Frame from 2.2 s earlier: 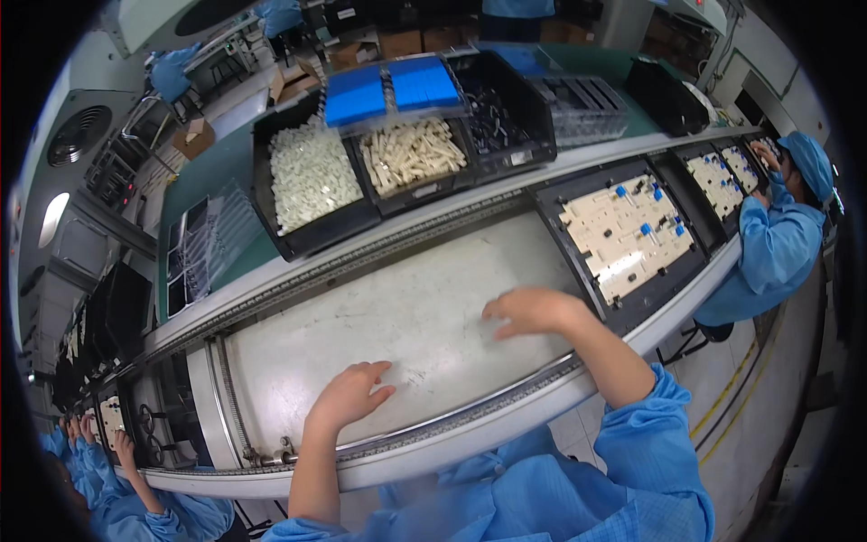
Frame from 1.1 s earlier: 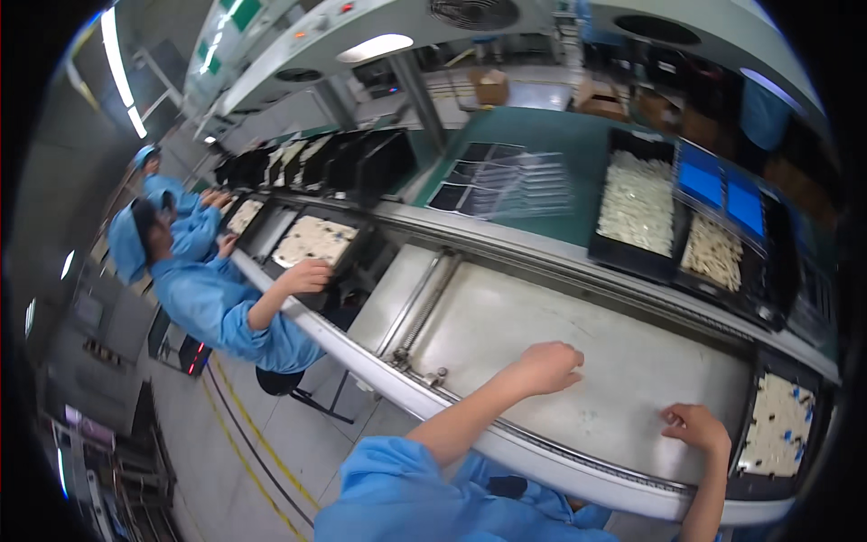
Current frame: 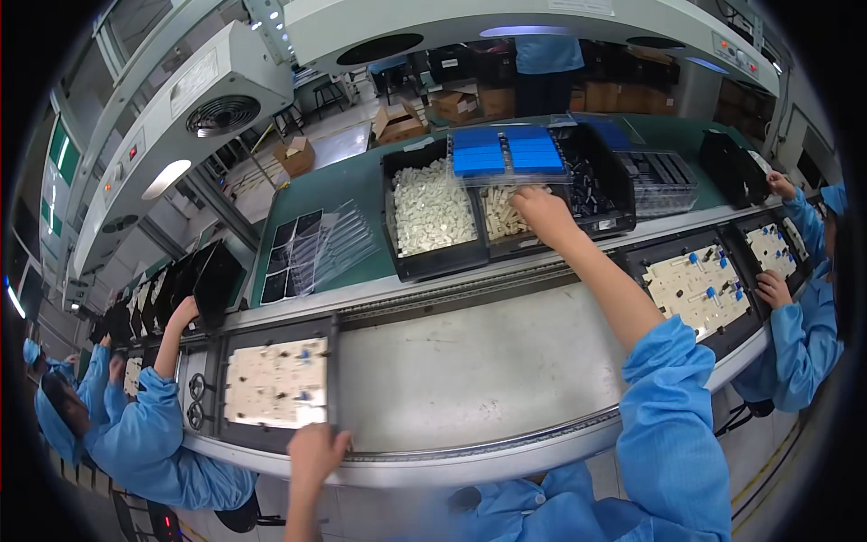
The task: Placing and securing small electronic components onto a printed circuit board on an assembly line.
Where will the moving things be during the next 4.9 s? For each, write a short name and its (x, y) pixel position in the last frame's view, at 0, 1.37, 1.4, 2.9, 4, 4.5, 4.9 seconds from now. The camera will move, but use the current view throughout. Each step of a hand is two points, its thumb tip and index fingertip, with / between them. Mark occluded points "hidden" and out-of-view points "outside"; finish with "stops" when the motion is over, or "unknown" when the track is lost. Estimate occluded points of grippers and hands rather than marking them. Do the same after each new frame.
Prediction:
circuit board in black carrier: (276, 383) (461, 365) stops
long beige connector: hidden (402, 321) (401, 321) (422, 323) stops
small white connector: hidden (403, 232) (397, 241) (415, 358) (422, 359) (433, 353) (433, 353)
long beige connector: hidden hidden hidden (515, 207) (471, 318) (455, 337) (435, 358)
left hand: (346, 437)/(328, 443) (401, 237)/(404, 226) (396, 245)/(398, 235) (412, 365)/(403, 363) (400, 378)/(420, 363) (400, 319)/(416, 310) (397, 263)/(402, 259)
right hand: (524, 210)/(515, 202) (414, 323)/(409, 316) (414, 323)/(410, 317) (520, 216)/(517, 206) (480, 317)/(479, 309) (465, 336)/(462, 329) (443, 357)/(445, 352)

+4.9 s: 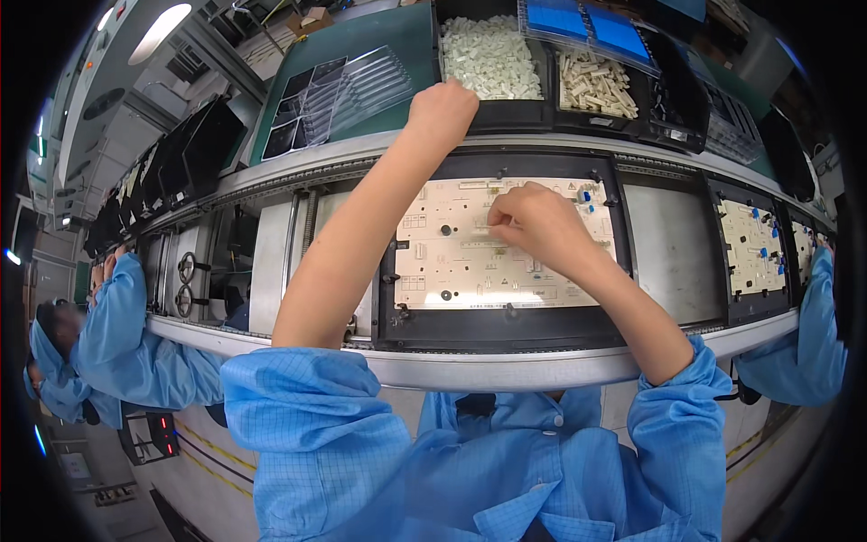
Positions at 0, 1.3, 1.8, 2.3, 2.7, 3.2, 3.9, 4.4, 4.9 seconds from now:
long beige connector: (488, 230) (505, 242) stops
small white connector: hidden (484, 199) (485, 282) (497, 283) (503, 281) (520, 284) stops
black cylindrical capacitor: hidden hidden hidden hidden hidden (607, 179) (582, 185) (561, 179) (565, 186)
left hand: (449, 112)/(455, 108) (467, 206)/(469, 197) (468, 295)/(475, 281) (476, 298)/(483, 290) (485, 304)/(499, 293) (481, 323)/(484, 291) (565, 195)/(578, 181) (557, 183)/(558, 171) (560, 187)/(555, 177)
right hand: (501, 230)/(503, 225) (647, 109)/(648, 102) (645, 96)/(645, 91) (657, 67)/(655, 67) (643, 117)/(630, 110) (609, 179)/(585, 168) (615, 179)/(602, 160) (627, 169)/(609, 153) (626, 168)/(613, 158)

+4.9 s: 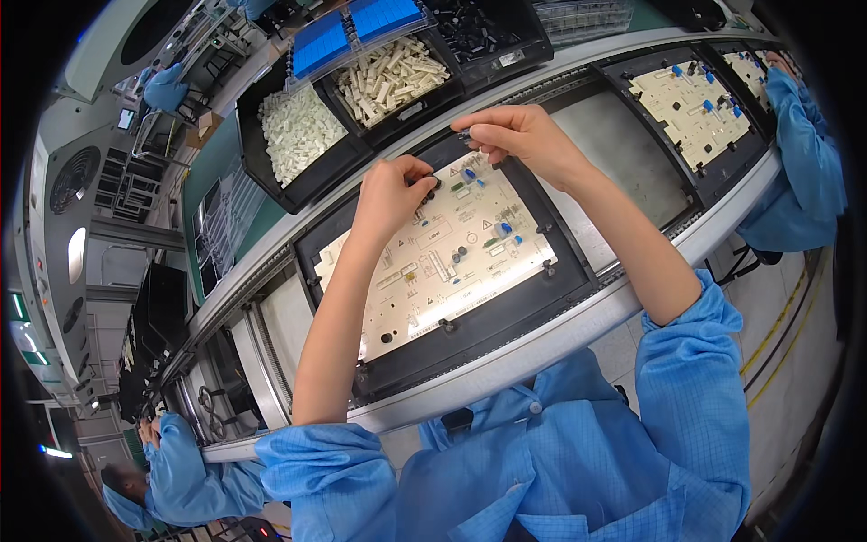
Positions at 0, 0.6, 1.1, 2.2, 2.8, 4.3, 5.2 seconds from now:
circuit board in black carrier: (431, 255) (431, 255) (431, 255) (431, 255) (438, 251) (391, 277) (391, 277)
black cylindrical capacitor: (435, 182) (393, 208) stops
black cylindrical capacitor: (465, 134) (470, 191) (478, 228) (465, 240) (422, 261) stops
blue box capacitor: hidden hidden hidden hidden hidden (405, 246) (391, 278)
left hand: (432, 184)/(426, 176) (413, 184)/(416, 164) (313, 336)/(351, 324) (251, 417)/(309, 418) (348, 311)/(325, 283) (365, 237)/(357, 225) (393, 288)/(386, 274)
right hand: (471, 130)/(457, 127) (483, 187)/(472, 182) (504, 216)/(490, 210) (484, 245)/(471, 237) (345, 54)/(335, 41) (442, 210)/(428, 194) (428, 239)/(414, 229)

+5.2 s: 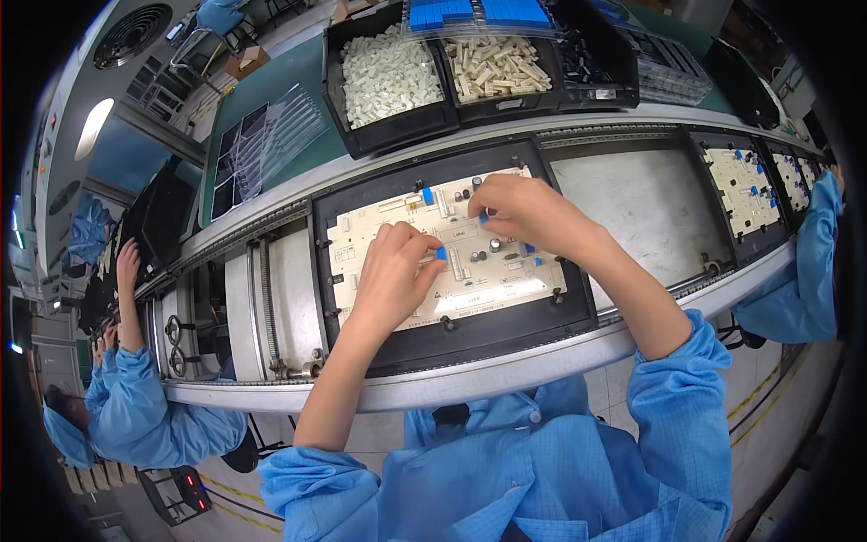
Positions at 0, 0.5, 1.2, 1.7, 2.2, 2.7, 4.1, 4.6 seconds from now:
blue box capacitor: (484, 218) (536, 270) (535, 265) (535, 265) (535, 265) (535, 265) (535, 265) hidden
black rectangular component: hidden hidden hidden hidden (533, 161) (522, 183) (515, 189) (515, 189)
left hand: (437, 265)/(435, 249) (441, 266)/(440, 251) (416, 256)/(416, 245) (372, 235)/(374, 229) (351, 234)/(350, 226) (351, 233)/(351, 227) (315, 247)/(306, 267) (347, 251)/(333, 271)
right hand: (491, 226)/(481, 212) (545, 272)/(539, 260) (647, 106)/(648, 95) (684, 74)/(692, 68) (559, 174)/(553, 153) (544, 190)/(537, 173) (564, 250)/(557, 236) (526, 256)/(522, 245)

